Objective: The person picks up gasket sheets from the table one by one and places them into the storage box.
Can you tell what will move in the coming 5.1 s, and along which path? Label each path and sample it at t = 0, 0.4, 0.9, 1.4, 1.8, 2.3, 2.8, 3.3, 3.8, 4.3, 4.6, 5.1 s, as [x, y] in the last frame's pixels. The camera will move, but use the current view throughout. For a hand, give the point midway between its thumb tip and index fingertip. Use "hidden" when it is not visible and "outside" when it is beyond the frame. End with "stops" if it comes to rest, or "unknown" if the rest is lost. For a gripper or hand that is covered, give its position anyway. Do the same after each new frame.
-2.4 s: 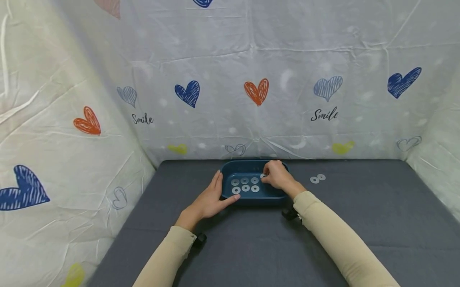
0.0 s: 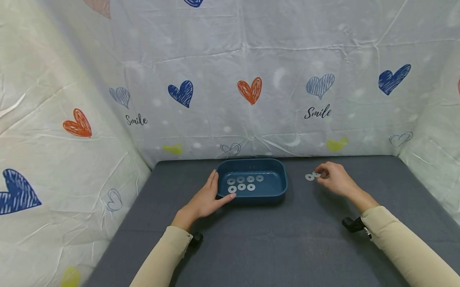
silver ring gasket: [316, 174] [316, 174] [316, 173] [315, 174] [315, 175] [315, 175] [314, 176] [312, 177] [300, 179] [286, 176] [277, 176] [263, 177]
right hand: [299, 175] [303, 174] [300, 172] [298, 173] [298, 174] [299, 175] [298, 176] [293, 178] [282, 179] [269, 177] [260, 177] [246, 178]

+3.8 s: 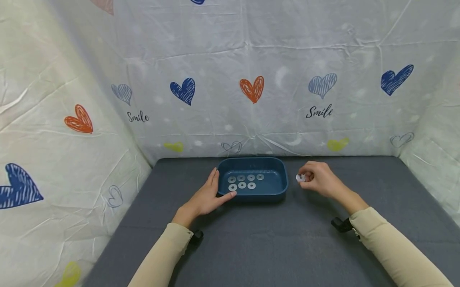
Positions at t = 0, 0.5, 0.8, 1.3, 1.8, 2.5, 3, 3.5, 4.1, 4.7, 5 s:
silver ring gasket: [300, 178] [287, 176] [277, 175] [264, 176] [261, 179] [258, 182] stops
right hand: [283, 178] [270, 176] [260, 175] [247, 176] [243, 179] [241, 184] [245, 183] [247, 174] [275, 173] [289, 173] [294, 174]

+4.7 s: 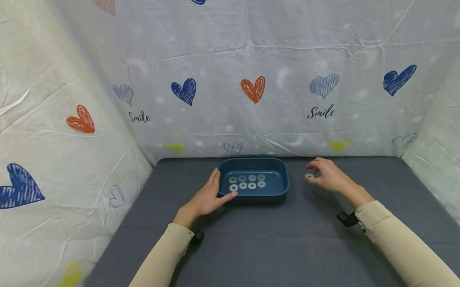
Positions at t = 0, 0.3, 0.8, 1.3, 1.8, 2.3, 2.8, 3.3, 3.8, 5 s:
silver ring gasket: [310, 176] [310, 176] [310, 176] [309, 176] [308, 176] [309, 175] [304, 170] [293, 170] [275, 173] [256, 190]
right hand: [290, 173] [295, 174] [295, 175] [292, 174] [293, 177] [293, 176] [286, 170] [276, 171] [259, 174] [240, 191]

